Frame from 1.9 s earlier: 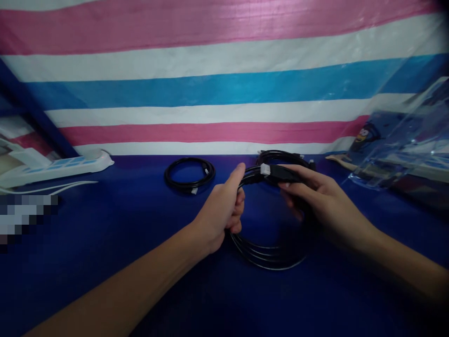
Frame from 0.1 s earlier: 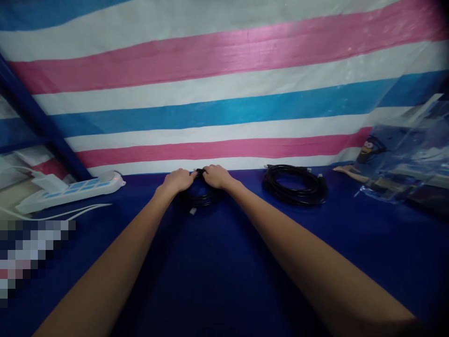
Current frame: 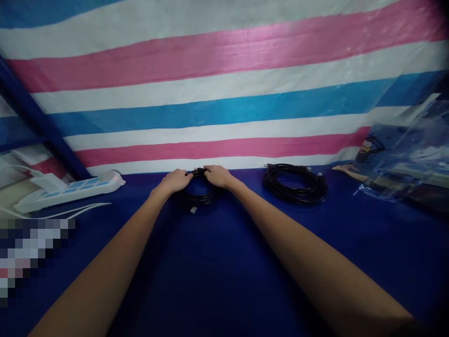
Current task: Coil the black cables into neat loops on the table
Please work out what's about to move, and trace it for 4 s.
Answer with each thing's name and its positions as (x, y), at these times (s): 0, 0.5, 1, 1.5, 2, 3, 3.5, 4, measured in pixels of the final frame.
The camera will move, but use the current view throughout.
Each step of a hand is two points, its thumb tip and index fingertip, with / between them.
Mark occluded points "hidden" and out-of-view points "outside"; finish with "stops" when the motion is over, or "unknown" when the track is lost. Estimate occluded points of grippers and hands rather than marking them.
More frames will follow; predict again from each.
black cable: (199, 185) (204, 184) (200, 182) (198, 178) (198, 174) (200, 184) (203, 186) (204, 185)
black cable: (295, 182) (295, 182) (295, 182) (295, 182) (295, 182) (295, 182) (295, 182) (316, 176)
left hand: (195, 173)/(191, 178) (189, 179)/(192, 171) (187, 175)/(184, 174) (185, 167)/(180, 168) (185, 159)/(185, 158) (193, 167)/(192, 165) (192, 168)/(191, 164) (168, 144)/(171, 143)
right hand: (201, 174)/(203, 169) (213, 167)/(216, 166) (208, 170)/(212, 169) (210, 155)/(208, 161) (211, 156)/(206, 158) (205, 163)/(207, 162) (284, 192)/(286, 187) (297, 181)/(296, 186)

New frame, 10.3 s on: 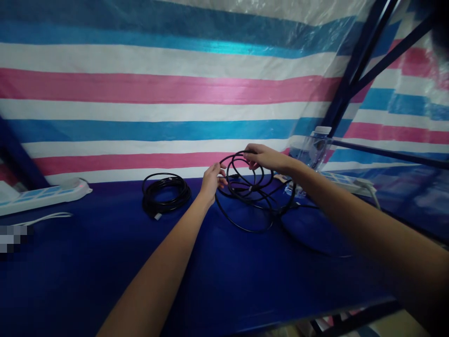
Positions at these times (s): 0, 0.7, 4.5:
black cable: (247, 187) (244, 176) (191, 211)
left hand: (220, 163)/(225, 168) (218, 149)/(233, 171) (216, 179)/(204, 188)
right hand: (242, 156)/(245, 160) (243, 124)/(237, 128) unknown

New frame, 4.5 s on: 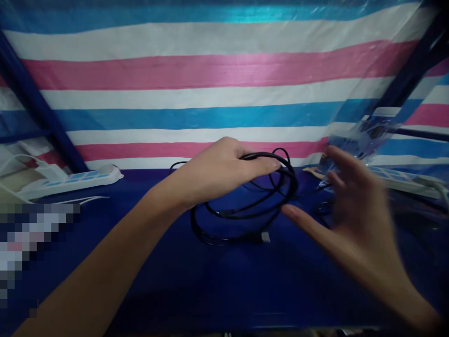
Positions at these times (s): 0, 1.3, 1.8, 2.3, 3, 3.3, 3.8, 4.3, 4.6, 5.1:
black cable: (242, 198) (254, 176) (254, 182) (258, 195) (249, 200) (258, 190) (249, 184) (248, 183) (243, 184) (246, 192)
left hand: (274, 163)/(259, 173) (237, 172)/(226, 150) (239, 173)/(228, 156) (229, 162)/(234, 192) (250, 162)/(244, 188) (225, 161)/(232, 167) (277, 198)/(279, 227) (225, 163)/(238, 187) (213, 161)/(231, 179) (218, 168)/(221, 176)

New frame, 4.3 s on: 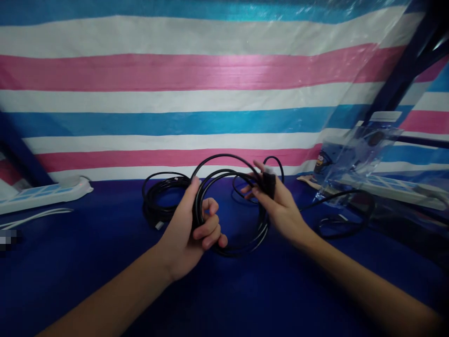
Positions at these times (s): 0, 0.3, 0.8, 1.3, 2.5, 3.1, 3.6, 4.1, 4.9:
black cable: (230, 206) (225, 205) (235, 214) (233, 224) (236, 210) (233, 207) (204, 192) (171, 189) (153, 196)
left hand: (198, 180)/(214, 215) (185, 177)/(206, 203) (193, 184)/(198, 194) (204, 185)/(201, 195) (205, 180)/(207, 220) (226, 201)/(201, 223) (195, 171)/(176, 191) (171, 189)/(158, 187) (202, 186)/(202, 187)
right hand: (250, 190)/(250, 166) (250, 193)/(246, 175) (253, 189)/(249, 180) (242, 198)/(246, 207) (257, 203)/(245, 183) (242, 200)/(238, 198) (226, 186)/(220, 181) (178, 180)/(186, 180) unknown

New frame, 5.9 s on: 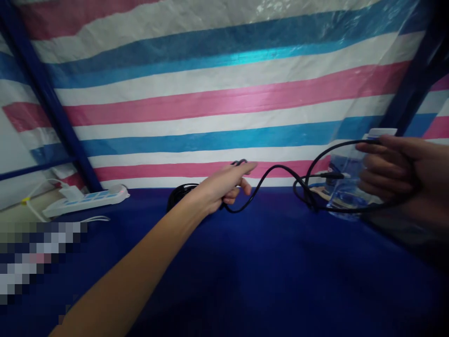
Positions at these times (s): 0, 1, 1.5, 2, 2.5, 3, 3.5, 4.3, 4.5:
black cable: (309, 185) (263, 216) (131, 168) (245, 243) (221, 204) (241, 232) (236, 218) (239, 221) (242, 225)
left hand: (257, 160)/(253, 173) (260, 239)/(275, 230) (163, 159)/(169, 152) (255, 179)/(266, 198) (234, 177)/(216, 186) (244, 211)/(243, 210) (238, 208)/(226, 215) (244, 212)/(240, 222) (244, 223)/(241, 227)

